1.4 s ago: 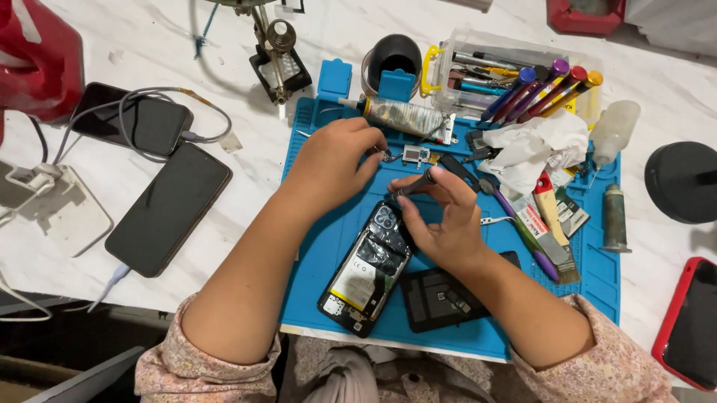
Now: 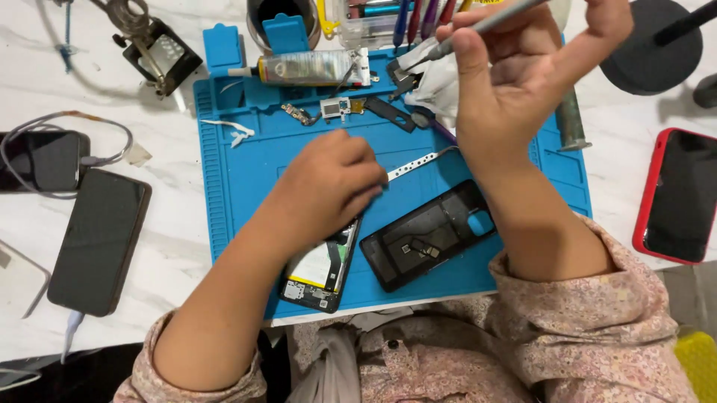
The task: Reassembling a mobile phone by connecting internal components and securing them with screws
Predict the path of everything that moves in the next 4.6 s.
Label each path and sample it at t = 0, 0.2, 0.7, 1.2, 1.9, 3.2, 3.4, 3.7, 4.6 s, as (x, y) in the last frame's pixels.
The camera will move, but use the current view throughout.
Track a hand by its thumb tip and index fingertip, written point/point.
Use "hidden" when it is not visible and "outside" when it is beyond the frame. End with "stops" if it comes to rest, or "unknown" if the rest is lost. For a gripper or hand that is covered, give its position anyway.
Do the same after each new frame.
gray precision screwdriver: (482, 28) (470, 38) (460, 47) (454, 52) (443, 60) (405, 95) (406, 94) (417, 91) (395, 85)
black phone back cover: (428, 235) (428, 235) (420, 237) (421, 241) (412, 247) stops
left hand: (380, 184)/(378, 183) (400, 220)/(392, 214) (381, 235)/(382, 233) (402, 202)/(409, 212) (372, 152)/(361, 161) (359, 138)/(361, 124) (364, 142)/(365, 127) (359, 133)/(361, 121) (342, 132)/(340, 107)
right hand: (465, 34)/outside (441, 44)/(534, 8) (421, 67)/(516, 21) (414, 75)/(508, 25) (406, 87)/(492, 30) (375, 125)/(431, 73) (375, 127)/(434, 69) (387, 120)/(455, 63) (369, 110)/(429, 50)

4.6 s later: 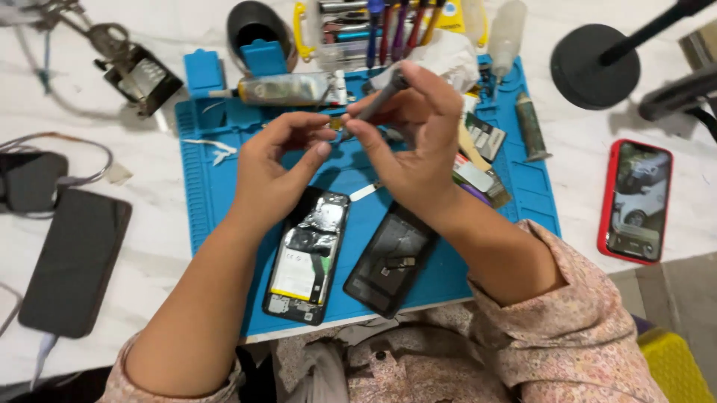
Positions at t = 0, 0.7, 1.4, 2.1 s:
gray precision screwdriver: (378, 102) (278, 183) (269, 200) (261, 207)
left hand: (328, 145)/(326, 121) (214, 99)/(224, 91) (223, 98)/(230, 90) (221, 99)/(232, 93)
right hand: (353, 125)/(407, 72) (281, 203)/(281, 163) (279, 205)/(258, 195) (272, 210)/(244, 204)

